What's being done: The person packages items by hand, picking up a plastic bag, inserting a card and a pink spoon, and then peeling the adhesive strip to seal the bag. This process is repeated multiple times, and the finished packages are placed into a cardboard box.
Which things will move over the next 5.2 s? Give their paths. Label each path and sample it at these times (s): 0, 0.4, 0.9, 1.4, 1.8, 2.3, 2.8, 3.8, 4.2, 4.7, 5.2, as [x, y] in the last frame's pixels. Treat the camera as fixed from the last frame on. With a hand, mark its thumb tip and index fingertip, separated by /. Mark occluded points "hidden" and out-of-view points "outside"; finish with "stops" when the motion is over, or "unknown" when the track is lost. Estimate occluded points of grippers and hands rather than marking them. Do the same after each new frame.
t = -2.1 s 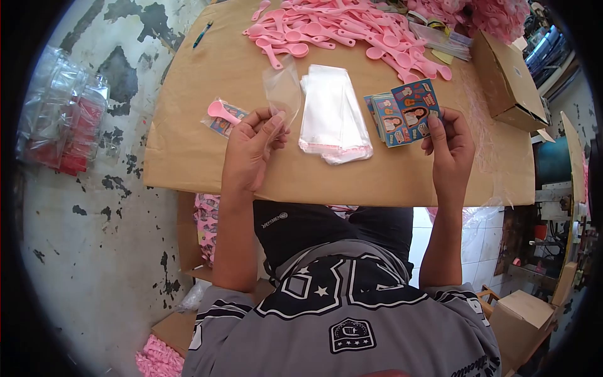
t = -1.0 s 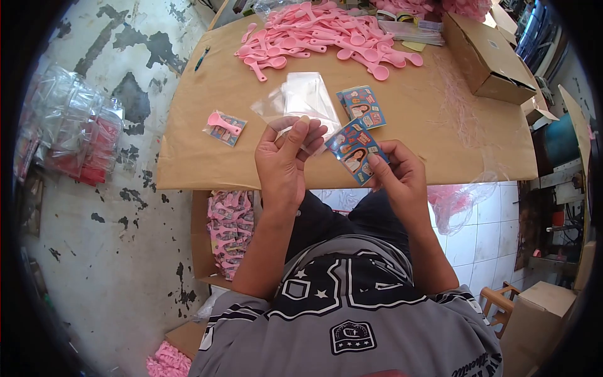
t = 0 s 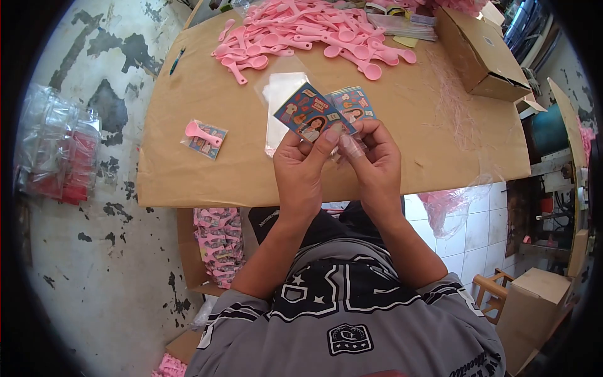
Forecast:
clear plastic bag: [303, 108] [307, 141] [295, 138] [274, 164] [256, 160] [261, 126] [303, 133] [329, 146] [331, 160] [335, 168] [320, 154]
blue picture card: [314, 118] [304, 138] [297, 138] [267, 161] [248, 159] [250, 124] [303, 133] [328, 152] [331, 167] [334, 174] [320, 159]
pink plastic spoon: hidden hidden hidden hidden hidden [325, 133] [290, 123] [321, 183] [319, 195] [319, 191] [320, 186]
left hand: [330, 134]/[325, 117] [287, 121]/[276, 88] [283, 115]/[292, 96] [227, 146]/[244, 128] [203, 150]/[218, 133] [204, 117]/[221, 94] [268, 113]/[293, 95] [311, 134]/[318, 111] [327, 151]/[320, 108] [327, 167]/[323, 121] [304, 143]/[310, 124]
right hand: [346, 135]/[346, 130] [321, 150]/[323, 149] [332, 166]/[336, 156] [379, 45]/[376, 36] [389, 32]/[385, 19] [357, 139]/[361, 134] [321, 153]/[340, 127] [332, 144]/[338, 104] [344, 117]/[342, 100] [351, 110]/[351, 99] [360, 128]/[353, 120]

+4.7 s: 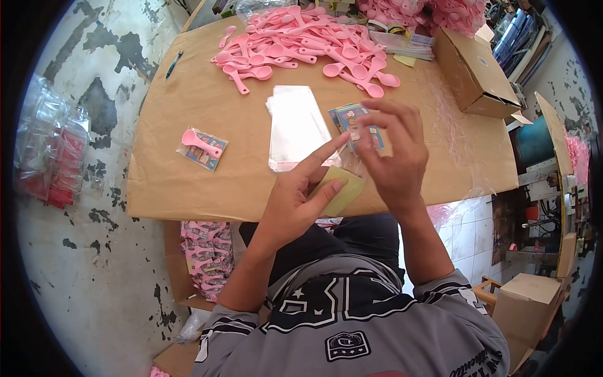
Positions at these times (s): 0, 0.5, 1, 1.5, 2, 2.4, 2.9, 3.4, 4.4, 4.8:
clear plastic bag: [339, 184] [323, 169] [331, 179] [335, 174] [176, 114] stops
blue picture card: [339, 189] [323, 175] [331, 179] [335, 174] [179, 114] stops
pink plastic spoon: [322, 206] [322, 202] [331, 205] [241, 154] [172, 114] stops
clear plastic bag: hidden hidden hidden hidden hidden [291, 127] [285, 125] [278, 126] [270, 132] [233, 135]
blue picture card: [354, 124] [354, 124] [354, 124] [354, 124] [354, 124] [359, 127] [378, 116] [378, 118] [289, 160] [310, 146]
left hand: [340, 184]/[335, 138] [319, 160]/[323, 141] [303, 166]/[305, 152] [307, 174]/[299, 143] [208, 158]/[206, 144] [240, 136]/[234, 140] [271, 127]/[256, 129] [268, 129]/[261, 131] [258, 132]/[266, 142] [225, 129]/[234, 120]
right hand: [366, 129]/[368, 119] [373, 147]/[365, 138] [349, 157]/[341, 156] [350, 158]/[353, 142] [379, 134]/[389, 126] [370, 128]/[378, 131] [387, 119]/[385, 125] [388, 122]/[386, 127] [311, 156]/[315, 155] [323, 150]/[325, 147]

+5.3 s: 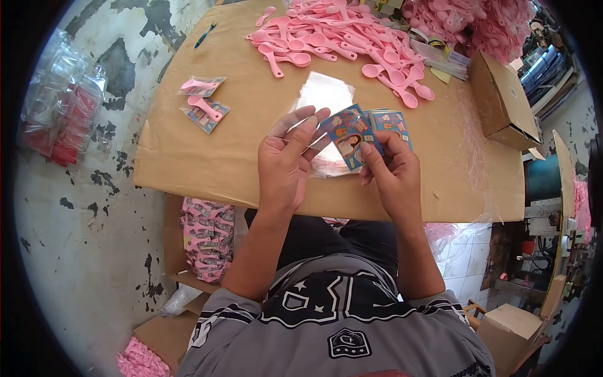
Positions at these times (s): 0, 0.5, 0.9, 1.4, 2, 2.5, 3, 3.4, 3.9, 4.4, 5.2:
clear plastic bag: [301, 135] [333, 139] [328, 136] [320, 163] [286, 155] [312, 176] [246, 137] [289, 133] [317, 152] [317, 174] [349, 167]
blue picture card: [351, 138] [346, 144] [338, 141] [317, 157] [273, 148] [302, 167] [235, 134] [275, 128] [310, 149] [308, 157] [342, 184]
pink plastic spoon: hidden hidden hidden hidden hidden hidden [382, 143] [320, 150] [306, 143] [306, 152] [352, 156]
left hand: [308, 121]/[312, 109] [332, 129]/[336, 115] [339, 137]/[331, 105] [313, 135]/[314, 102] [259, 124]/[270, 111] [290, 141]/[308, 126] [209, 119]/[221, 103] [248, 112]/[265, 94] [292, 124]/[316, 109] [300, 125]/[326, 115] [353, 160]/[351, 127]
right hand: [364, 148]/[361, 142] [374, 152]/[376, 144] [359, 154]/[356, 152] [334, 169]/[347, 172] [396, 130]/[397, 120] [372, 64]/[368, 48] [411, 129]/[413, 121] [363, 163]/[356, 152] [343, 177]/[361, 146] [353, 175]/[336, 161] [381, 154]/[397, 126]

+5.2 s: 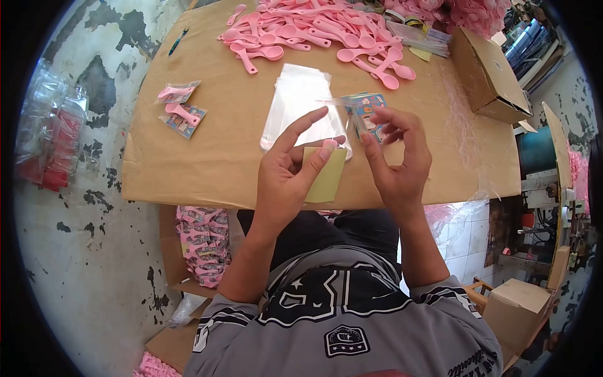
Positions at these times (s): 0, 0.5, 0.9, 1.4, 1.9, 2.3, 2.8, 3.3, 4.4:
clear plastic bag: [328, 156] [331, 179] [302, 168] [326, 163] [330, 189] [317, 179] [318, 168] [176, 105] [181, 94]
blue picture card: [322, 174] [327, 189] [302, 176] [326, 173] [328, 194] [316, 184] [317, 170] [179, 105] [185, 95]
pink plastic spoon: [330, 144] [340, 168] [304, 146] [325, 148] [326, 165] [310, 159] [313, 166] [178, 101] [179, 95]
clear plastic bag: hidden hidden hidden hidden hidden hidden hidden [292, 113] [256, 95]
blue picture card: [368, 115] [368, 115] [368, 115] [368, 115] [368, 115] [368, 115] [368, 115] [368, 115] [410, 116]
left hand: [331, 148]/[326, 114] [337, 175]/[327, 122] [304, 150]/[305, 126] [308, 150]/[316, 133] [293, 172]/[309, 164] [295, 176]/[295, 154] [301, 182]/[306, 158] [180, 113]/[177, 94] [251, 104]/[255, 114]
right hand: [361, 138]/[374, 107] [348, 122]/[349, 111] [407, 122]/[403, 116] [346, 145]/[341, 138] [356, 163]/[345, 165] [330, 164]/[329, 141] [371, 145]/[368, 131] [484, 117]/[491, 101] [414, 117]/[407, 127]

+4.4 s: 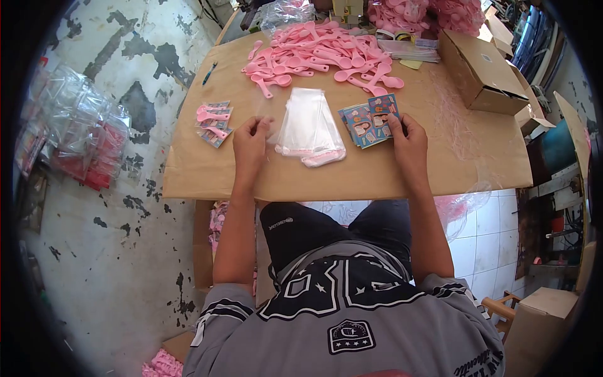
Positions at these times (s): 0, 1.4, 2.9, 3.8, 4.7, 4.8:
clear plastic bag: [269, 113] [298, 114] [312, 122] [294, 141] [261, 160] [255, 156]
blue picture card: [384, 114] [336, 121] [314, 119] [282, 134] [247, 154] [238, 151]
left hand: [265, 119]/[269, 127] [303, 115]/[304, 106] [326, 131]/[320, 110] [287, 124]/[295, 110] [234, 144]/[243, 131] [223, 142]/[232, 128]
right hand: [391, 116]/[390, 126] [360, 130]/[357, 128] [341, 135]/[338, 134] [326, 160]/[326, 141] [358, 73]/[359, 66] [350, 78]/[355, 71]

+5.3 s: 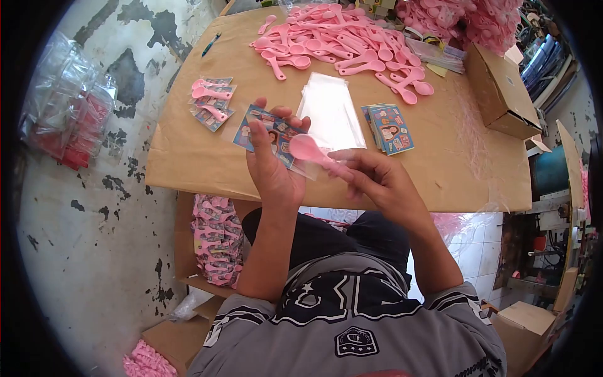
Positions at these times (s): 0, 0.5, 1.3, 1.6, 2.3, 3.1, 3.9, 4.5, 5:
clear plastic bag: [287, 143] [325, 150] [362, 175] [351, 157] [361, 180] [354, 166] [356, 184] [230, 99] [247, 100]
blue picture card: [269, 136] [315, 142] [344, 159] [350, 174] [358, 189] [353, 175] [356, 186] [230, 101] [248, 103]
pink plastic spoon: [319, 156] [310, 136] [332, 146] [360, 147] [372, 170] [356, 149] [355, 157] [234, 93] [246, 97]
blue picture card: [390, 128] [390, 128] [390, 128] [390, 128] [390, 128] [390, 128] [390, 128] [390, 128] [410, 121]
left hand: [246, 124]/[261, 100] [300, 123]/[317, 107] [308, 126]/[334, 115] [360, 150]/[359, 129] [371, 176]/[362, 131] [347, 152]/[351, 137] [342, 176]/[341, 152] [251, 109]/[245, 89] [303, 112]/[289, 116]
right hand: [345, 175]/[337, 164] [349, 166]/[359, 150] [356, 169]/[348, 145] [362, 161]/[375, 115] [382, 131]/[383, 122] [375, 150]/[368, 145] [375, 169]/[373, 157] [420, 128]/[426, 120] [409, 127]/[413, 136]

